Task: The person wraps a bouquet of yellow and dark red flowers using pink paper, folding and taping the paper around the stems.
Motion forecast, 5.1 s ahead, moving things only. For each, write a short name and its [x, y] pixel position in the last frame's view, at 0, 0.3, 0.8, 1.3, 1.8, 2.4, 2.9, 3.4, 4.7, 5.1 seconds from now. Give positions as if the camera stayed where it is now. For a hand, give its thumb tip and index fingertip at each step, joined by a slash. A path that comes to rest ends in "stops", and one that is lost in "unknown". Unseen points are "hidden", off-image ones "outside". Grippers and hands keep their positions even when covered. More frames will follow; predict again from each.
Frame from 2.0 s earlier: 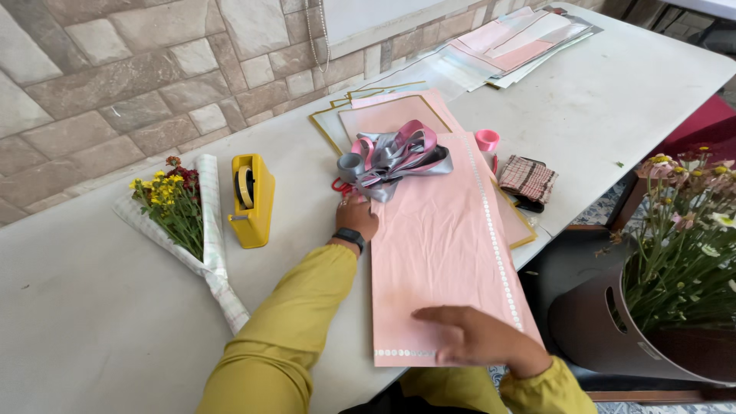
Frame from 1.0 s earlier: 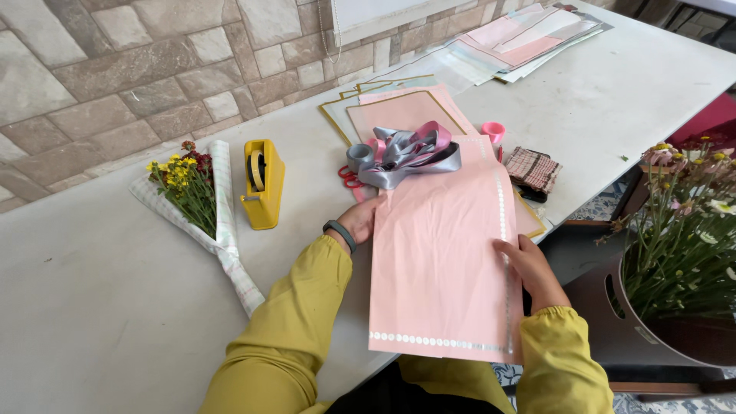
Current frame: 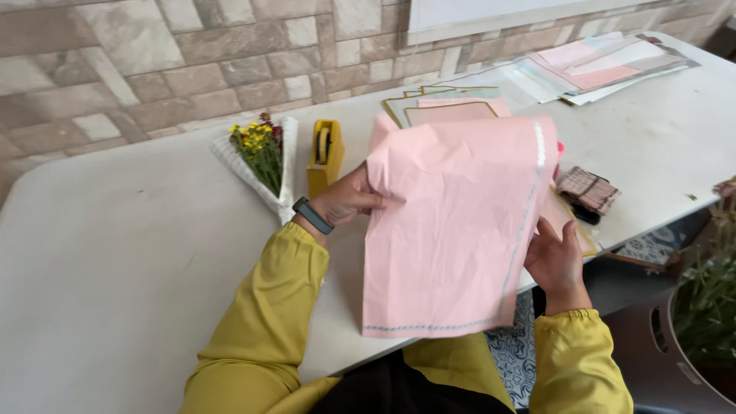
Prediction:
pink wrapping sheet with silver dotted border: [452, 219] [284, 193] [193, 283] [191, 291] [174, 289] [183, 260] [205, 247] [190, 242] [202, 240] [197, 238]
yellow and dark red bouquet in white paper: [270, 175] [270, 175] [270, 175] [270, 175] [275, 192] [250, 190] [227, 238] [206, 238] stops
left hand: [387, 210]/[397, 161] [268, 222]/[229, 181] [156, 299]/[120, 284] [174, 302]/[150, 281] [224, 327]/[216, 293] [230, 293]/[221, 264] [201, 268]/[195, 249] [205, 283]/[196, 259] [199, 277]/[162, 262] [184, 260]/[154, 266]
right hand: [579, 220]/[529, 209] [435, 204]/[418, 201] [322, 294]/[329, 289] [307, 271]/[330, 275] [278, 239]/[305, 228] [277, 248]/[289, 253] [258, 284]/[283, 288] [238, 302]/[244, 280] [232, 290]/[237, 267] [231, 292]/[238, 269]

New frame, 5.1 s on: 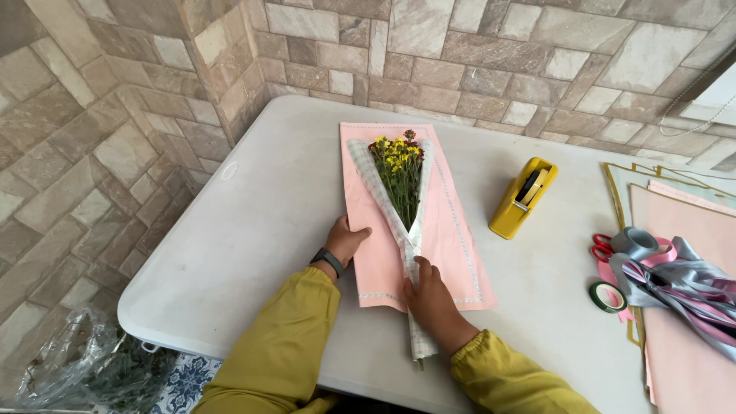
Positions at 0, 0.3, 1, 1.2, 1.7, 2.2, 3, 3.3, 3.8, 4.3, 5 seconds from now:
pink wrapping sheet with silver dotted border: [407, 219] [407, 221] [410, 221] [411, 221] [411, 219] [409, 219] [411, 221] [401, 239] [404, 250] [399, 248] [399, 247]
yellow and dark red bouquet in white paper: [406, 215] [406, 215] [406, 217] [407, 217] [406, 216] [404, 215] [401, 220] [397, 240] [405, 252] [400, 253] [398, 251]
left hand: [370, 224]/[341, 214] [369, 229]/[364, 224] [388, 243]/[388, 241] [392, 246]/[387, 240] [386, 239]/[384, 241] [391, 244]/[385, 238] [357, 195]/[355, 198] [314, 187]/[317, 190] [266, 198]/[252, 204] [432, 324]/[453, 303] [444, 304]/[446, 305]
right hand: [407, 279]/[416, 261] [407, 283]/[414, 263] [406, 281]/[414, 263] [408, 280]/[413, 264] [413, 280]/[414, 263] [414, 271]/[414, 261] [409, 291]/[415, 270] [435, 319]/[431, 294] [477, 331]/[462, 317] [468, 331]/[450, 315] [461, 325]/[447, 306]

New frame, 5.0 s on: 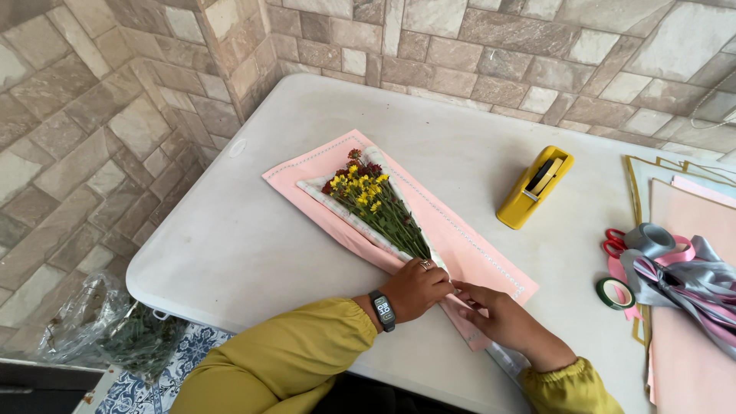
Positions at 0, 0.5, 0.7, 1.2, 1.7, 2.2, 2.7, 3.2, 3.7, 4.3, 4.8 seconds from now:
pink wrapping sheet with silver dotted border: [403, 230] [401, 232] [401, 233] [394, 234] [393, 233] [393, 234] [393, 232] [390, 230] [386, 224] [398, 217] [392, 217]
yellow and dark red bouquet in white paper: [400, 233] [401, 232] [399, 233] [397, 234] [394, 233] [396, 234] [397, 235] [393, 234] [389, 225] [388, 219] [386, 215]
left hand: [446, 290]/[447, 291] [455, 294]/[455, 281] [452, 291]/[452, 274] [442, 294]/[433, 270] [451, 319]/[464, 287] [454, 311]/[466, 290] [455, 309]/[460, 296] [454, 308]/[458, 296] [444, 302]/[453, 281] [421, 292]/[432, 278] [434, 289]/[442, 269]
right hand: [462, 311]/[449, 292] [462, 308]/[460, 302] [459, 310]/[456, 299] [459, 315]/[463, 307] [463, 310]/[470, 306] [461, 305]/[460, 293] [488, 264]/[492, 250] [462, 278]/[463, 261] [474, 266]/[490, 247] [491, 248]/[478, 253] [520, 256]/[479, 247]

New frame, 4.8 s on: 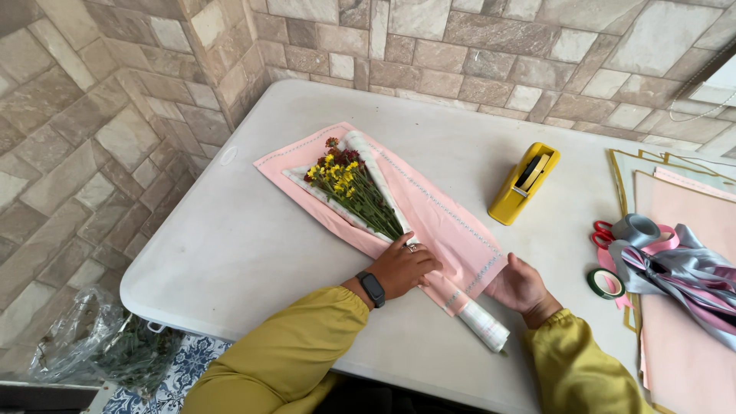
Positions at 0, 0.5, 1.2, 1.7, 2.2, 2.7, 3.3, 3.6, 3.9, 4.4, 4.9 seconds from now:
pink wrapping sheet with silver dotted border: [385, 219] [385, 214] [383, 213] [382, 214] [375, 217] [401, 245] [401, 234] [398, 234] [397, 231] [387, 215] [369, 202]
yellow and dark red bouquet in white paper: [379, 216] [378, 215] [376, 214] [375, 215] [371, 220] [397, 244] [399, 230] [397, 228] [395, 226] [391, 217] [383, 208]
left hand: [429, 287]/[437, 267] [434, 284]/[437, 262] [433, 284]/[433, 249] [431, 279]/[444, 248] [427, 297]/[434, 275] [432, 334]/[445, 322] [433, 326]/[444, 313] [436, 322]/[444, 311] [436, 323]/[444, 309] [437, 301]/[445, 280] [453, 266]/[454, 246]
right hand: [512, 251]/[472, 244] [483, 259]/[472, 279] [475, 273]/[466, 290] [471, 288]/[463, 301] [463, 238]/[454, 241] [439, 169]/[432, 178] [430, 157]/[425, 161] [423, 147]/[418, 150] [419, 144]/[414, 145] [443, 219]/[439, 226] [468, 275]/[471, 256]

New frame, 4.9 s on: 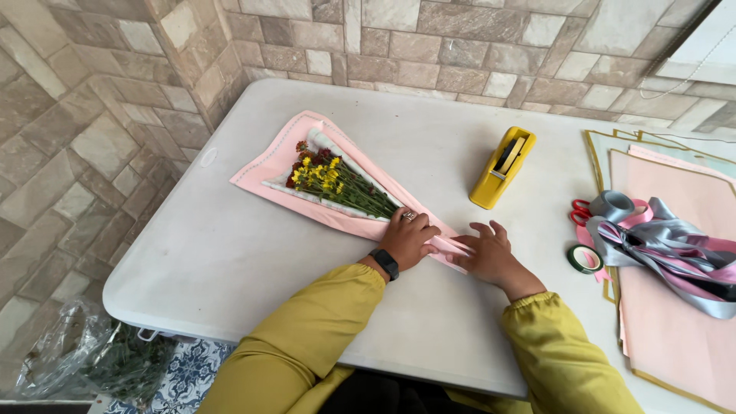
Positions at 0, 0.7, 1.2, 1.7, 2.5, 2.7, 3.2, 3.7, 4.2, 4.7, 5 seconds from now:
pink wrapping sheet with silver dotted border: [351, 195] [356, 191] [375, 202] [377, 208] [372, 222] [375, 216] [381, 212] [380, 216] [380, 217] [373, 222] [368, 220]
yellow and dark red bouquet in white paper: [366, 200] [368, 193] [375, 203] [374, 202] [415, 185] [404, 178] [370, 205] [366, 216] [364, 213] [356, 216] [355, 214]
left hand: [437, 253]/[437, 233] [431, 253]/[441, 220] [396, 263]/[399, 256] [398, 269]/[397, 262] [355, 233]/[351, 210] [367, 233]/[359, 212] [349, 250]/[332, 226] [337, 266]/[336, 245] [253, 225]/[212, 214] [241, 234]/[218, 227] [251, 224]/[212, 237]
right hand: [452, 261]/[454, 242] [466, 275]/[482, 251] [455, 289]/[451, 255] [435, 271]/[437, 251] [463, 247]/[467, 231] [457, 250]/[462, 232] [438, 271]/[438, 251] [447, 279]/[444, 257] [441, 281]/[441, 259] [438, 281]/[433, 257] [435, 281]/[430, 258]

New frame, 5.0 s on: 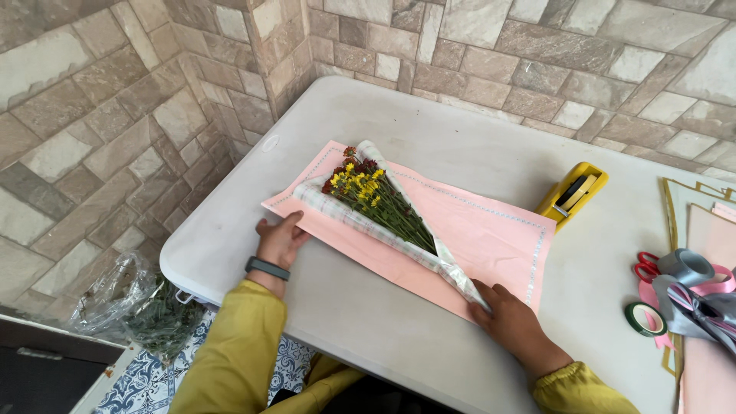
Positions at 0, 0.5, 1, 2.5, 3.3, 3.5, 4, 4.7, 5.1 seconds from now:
pink wrapping sheet with silver dotted border: [414, 230] [413, 225] [415, 230] [389, 216] [385, 216] [396, 215] [412, 234] [435, 224] [449, 219]
yellow and dark red bouquet in white paper: [403, 222] [402, 221] [388, 220] [389, 229] [385, 225] [396, 220] [389, 243] [407, 227] [425, 219]
left hand: [302, 213]/[263, 218] [417, 267]/[422, 271] [420, 281]/[420, 279] [280, 230]/[260, 214] [299, 234]/[292, 207] [267, 223]/[228, 219] [330, 212]/[293, 190] [368, 228]/[366, 216] [403, 208]/[408, 218]
right hand: [474, 306]/[471, 281] [471, 303]/[471, 278] [458, 298]/[460, 276] [473, 297]/[468, 271] [474, 296]/[472, 267] [469, 298]/[466, 282] [427, 340]/[439, 324] [439, 312]/[436, 297] [455, 303]/[448, 288]

